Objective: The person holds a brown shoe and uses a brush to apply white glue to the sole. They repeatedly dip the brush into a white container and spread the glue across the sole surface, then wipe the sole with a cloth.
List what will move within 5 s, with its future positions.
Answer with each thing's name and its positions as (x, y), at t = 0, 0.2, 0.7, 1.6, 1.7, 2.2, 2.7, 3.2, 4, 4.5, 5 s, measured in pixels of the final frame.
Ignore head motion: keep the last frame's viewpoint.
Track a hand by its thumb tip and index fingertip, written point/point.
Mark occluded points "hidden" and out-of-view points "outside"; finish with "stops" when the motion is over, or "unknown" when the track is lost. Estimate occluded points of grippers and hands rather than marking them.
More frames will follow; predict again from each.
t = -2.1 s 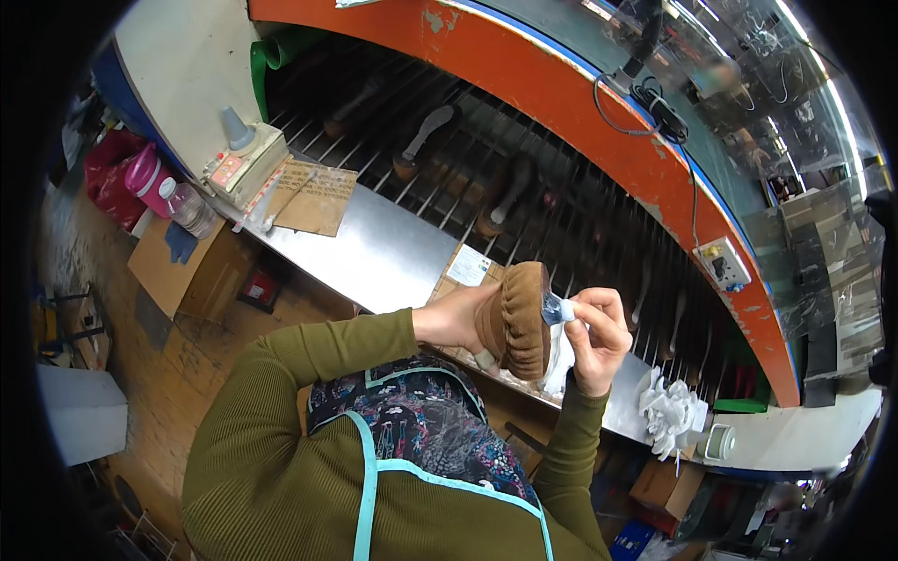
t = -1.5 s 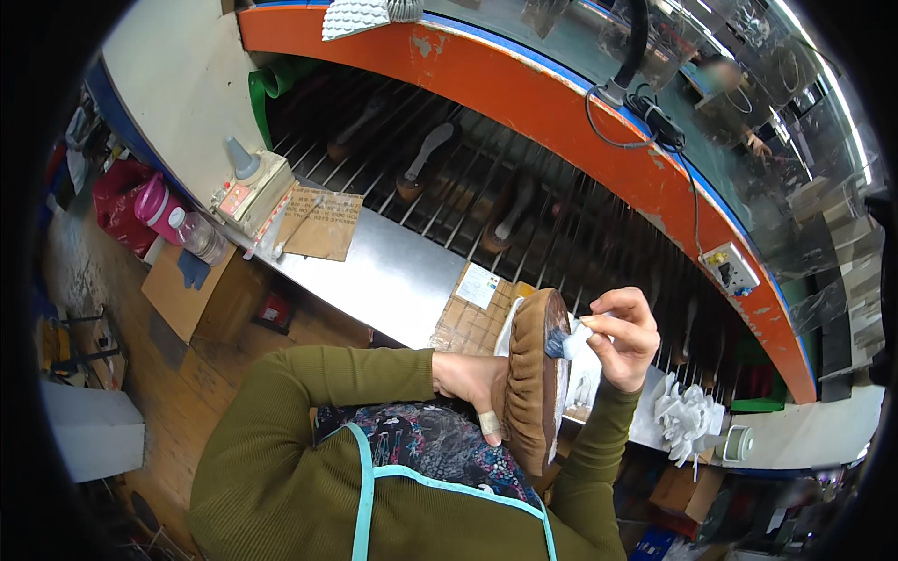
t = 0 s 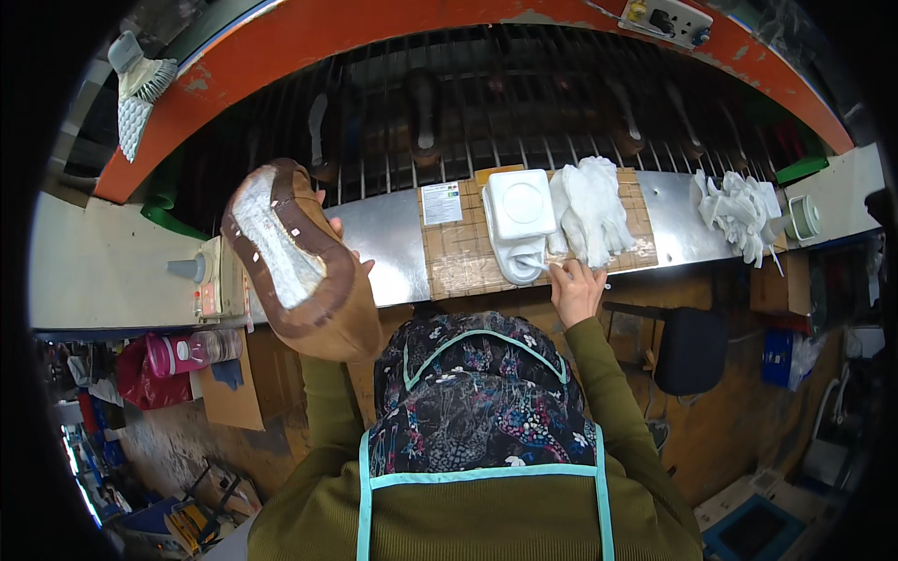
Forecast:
brown suede shoe: (299, 261) (292, 272) (399, 234) (413, 221) (411, 219) (414, 216) (433, 213) (433, 219) (417, 247) (412, 245) (400, 229)
white glue brush: (556, 269) (550, 277) (523, 215) (431, 112) (429, 94) (451, 121) (468, 137) (478, 180) (494, 279) (455, 222) (460, 232)
left hand: (251, 250)/(315, 192) (242, 260)/(312, 204) (336, 222)/(388, 197) (398, 263)/(403, 184) (398, 266)/(401, 183) (398, 255)/(405, 173) (408, 226)/(425, 166) (394, 201)/(434, 173) (362, 219)/(414, 200) (376, 229)/(401, 199) (369, 209)/(391, 185)
right hand: (552, 271)/(553, 268) (559, 273)/(560, 274) (543, 227)/(542, 215) (456, 130)/(445, 106) (456, 109)/(446, 88) (475, 126)/(464, 105) (486, 148)/(475, 126) (497, 187)/(488, 168) (504, 285)/(494, 273) (475, 234)/(469, 217) (480, 241)/(472, 225)

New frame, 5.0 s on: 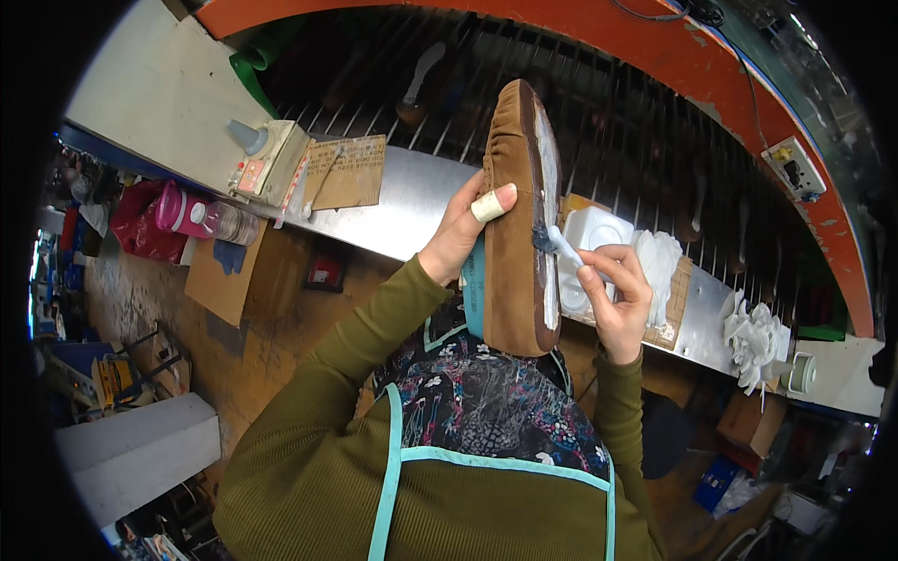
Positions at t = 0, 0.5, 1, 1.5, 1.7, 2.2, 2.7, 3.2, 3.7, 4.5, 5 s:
brown suede shoe: (518, 219) (518, 217) (533, 236) (541, 269) (529, 297) (551, 334) (500, 270) (510, 209) (481, 197) (518, 210) (529, 220)
white glue brush: (567, 251) (569, 301) (588, 299) (580, 287) (549, 292) (497, 313) (634, 256) (547, 225) (590, 319) (627, 256) (581, 225)
left hand: (511, 187)/(522, 173) (508, 167)/(528, 174) (535, 163)/(557, 188) (567, 257)/(582, 265) (535, 304)/(570, 319) (556, 294)/(577, 346) (486, 199)/(542, 220) (463, 155)/(521, 165) (426, 157)/(492, 155) (478, 167)/(533, 175) (486, 182)/(542, 188)
right hand: (580, 268)/(580, 251) (581, 313)/(582, 297) (606, 308)/(607, 293) (606, 286)/(604, 267) (583, 280)/(575, 263) (556, 289)/(536, 273) (647, 275)/(646, 261) (558, 251)/(564, 233) (588, 331)/(592, 326) (615, 267)/(616, 259) (574, 250)/(582, 234)

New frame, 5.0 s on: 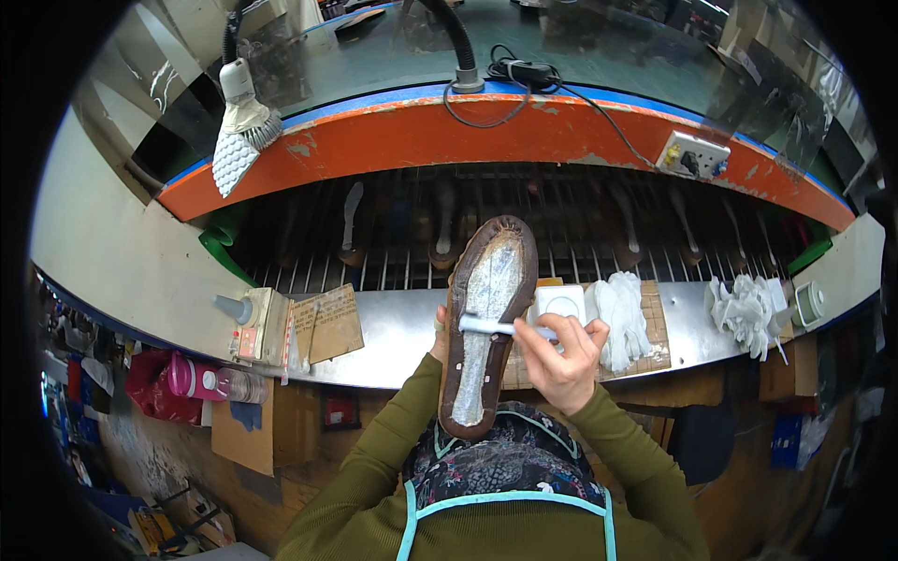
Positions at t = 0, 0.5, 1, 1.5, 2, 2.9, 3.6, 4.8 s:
brown suede shoe: (485, 323) (468, 324) (413, 326) (409, 327) (425, 316) (511, 319) (494, 309) (505, 328)
white glue brush: (501, 328) (499, 358) (578, 372) (576, 389) stops
white sole-shaped cloth piece: hidden hidden hidden (622, 309) (613, 342) (520, 310) (496, 299) (502, 308)
left hand: (436, 308)/(489, 289) (420, 306)/(470, 291) (361, 316)/(418, 302) (356, 320)/(417, 304) (374, 301)/(430, 286) (455, 299)/(515, 276) (437, 295)/(495, 266) (451, 305)/(510, 281)
right hand: (522, 338)/(521, 323) (528, 364)/(525, 350) (572, 373)/(574, 369) (625, 300)/(631, 301) (615, 357)/(618, 351) (531, 265)/(533, 256) (501, 257)/(512, 244) (510, 302)/(515, 296)

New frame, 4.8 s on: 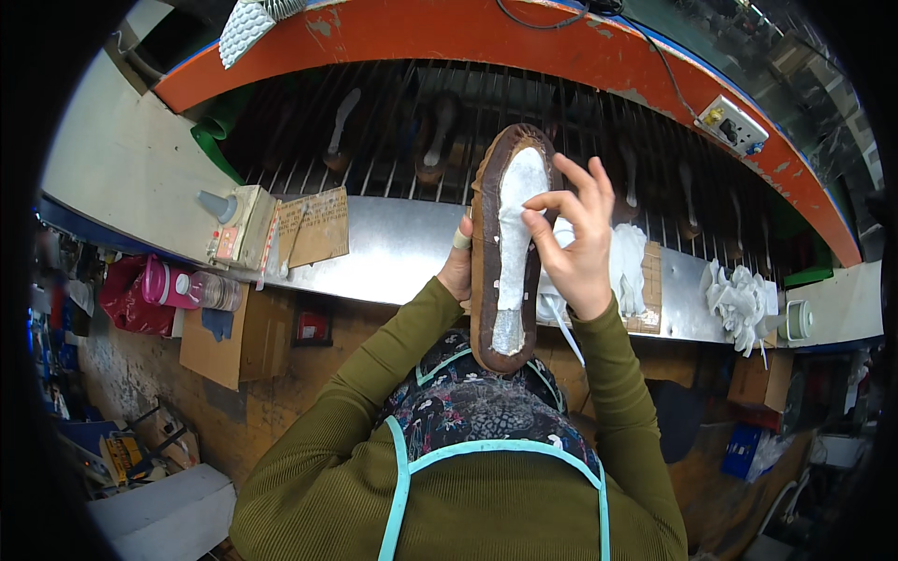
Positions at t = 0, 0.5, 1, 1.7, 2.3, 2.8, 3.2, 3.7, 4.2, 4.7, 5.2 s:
brown suede shoe: (511, 248) (501, 248) (502, 248) (481, 245) (489, 245) (521, 253) (504, 245) (497, 249) (476, 260) (458, 244) (483, 225)
white glue brush: (567, 335) hidden hidden (561, 322) (574, 324) (572, 223) (557, 240) (534, 239) (521, 226) (573, 327) hidden
white sole-shaped cloth piece: (516, 222) (505, 218) (506, 219) (481, 213) (493, 213) (527, 225) (507, 215) (502, 215) (478, 231) (455, 209) (471, 187)
left hand: (459, 210)/(522, 201) (447, 208)/(516, 202) (447, 208)/(516, 196) (429, 209)/(488, 211) (441, 206)/(497, 214) (478, 206)/(534, 218) (456, 198)/(517, 211) (452, 205)/(504, 217) (434, 220)/(486, 228) (411, 211)/(458, 213) (425, 212)/(457, 209)
right hand: (527, 217)/(533, 211) (511, 286)/(520, 282) (509, 287)/(511, 252) (561, 330)/(570, 322) (582, 329)/(577, 329) (590, 240)/(594, 228) (571, 260)/(579, 246) (554, 250)/(555, 241) (539, 244)/(541, 233) (580, 334)/(584, 332) (516, 286)/(525, 256)

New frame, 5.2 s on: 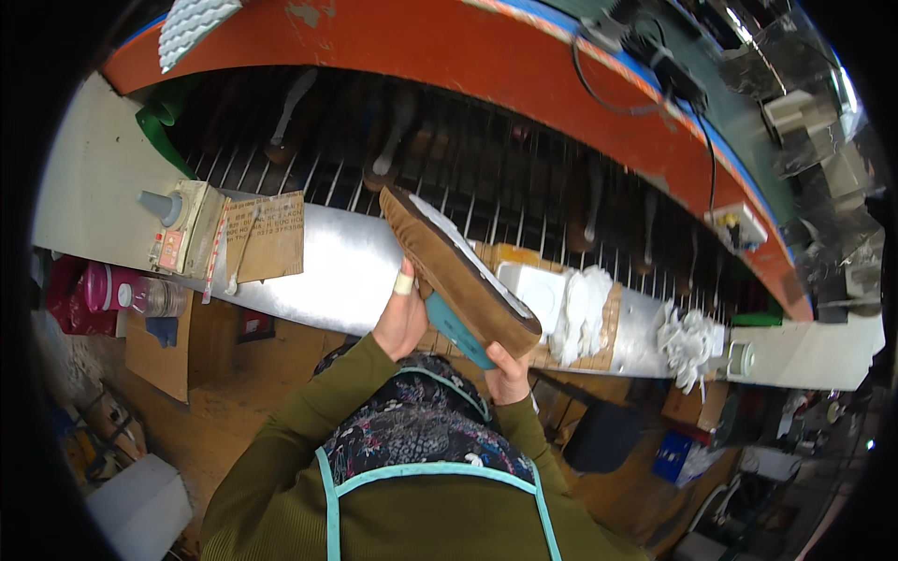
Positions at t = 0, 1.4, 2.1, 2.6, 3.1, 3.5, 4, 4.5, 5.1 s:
brown suede shoe: (459, 278) (489, 179) stops
white glue brush: hidden (524, 389) (524, 389) (516, 347) (522, 349) (519, 345) (533, 344) (532, 348) (586, 260)
white sole-shaped cloth piece: (452, 236) (485, 162) stops
brown suede shoe: (586, 208) (580, 219) (490, 311) (396, 331) (353, 316) (368, 327) (461, 365) (502, 379) (486, 393)
left hand: (397, 258)/(428, 244) (338, 305)/(336, 285) (446, 335)/(478, 302) (333, 378)/(374, 302) (356, 375)/(309, 261) (392, 360)/(347, 268) (466, 333)/(450, 255) (475, 330)/(471, 340) (459, 342)/(457, 352)
right hand: (488, 347)/(496, 306) (566, 228)/(593, 214) (544, 367)/(545, 284) (516, 354)/(525, 347) (527, 356)/(530, 354) (530, 355)/(530, 352) (544, 361)/(548, 357) (542, 392)/(550, 378) (593, 299)/(605, 285)

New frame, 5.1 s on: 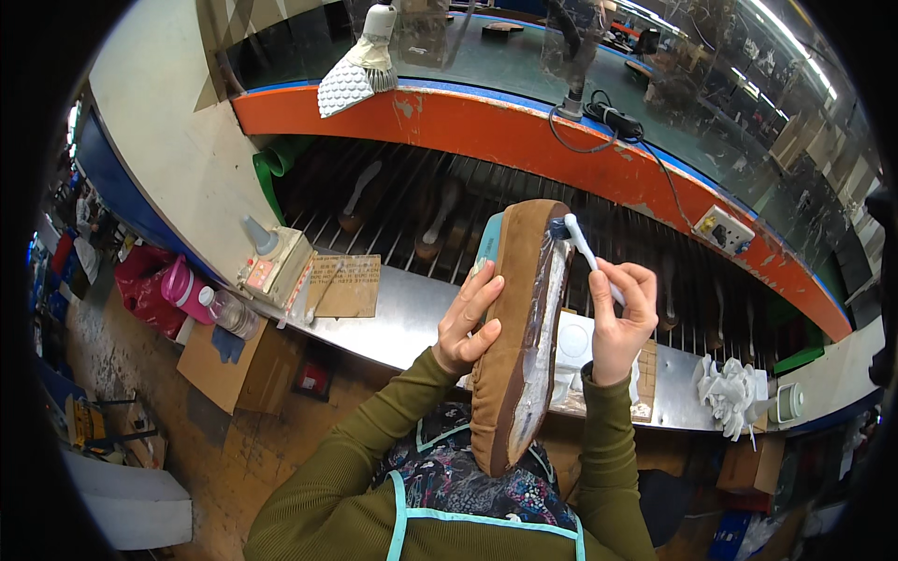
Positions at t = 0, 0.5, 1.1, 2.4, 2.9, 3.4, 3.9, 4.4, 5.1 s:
white glue brush: (585, 251) (569, 313) (558, 363) (550, 401) (561, 347) (568, 383) (579, 374) (572, 336) (586, 329)
brown suede shoe: (516, 334) (518, 329) (522, 327) (514, 335) (515, 331) (517, 324) (526, 331) (531, 342) (513, 355)
left hand: (500, 319)/(497, 311) (501, 315)/(497, 306) (508, 309)/(505, 301) (511, 327)/(506, 282) (507, 323)/(507, 279) (505, 315)/(506, 268) (517, 326)/(510, 276) (527, 390)/(525, 324) (512, 417)/(528, 367)
right hand: (593, 275)/(599, 263) (580, 325)/(584, 313) (572, 370)/(577, 355) (560, 411)/(560, 400) (572, 360)/(576, 349) (576, 389)/(580, 377) (582, 382)/(587, 369) (569, 344)/(573, 331) (585, 337)/(586, 325)

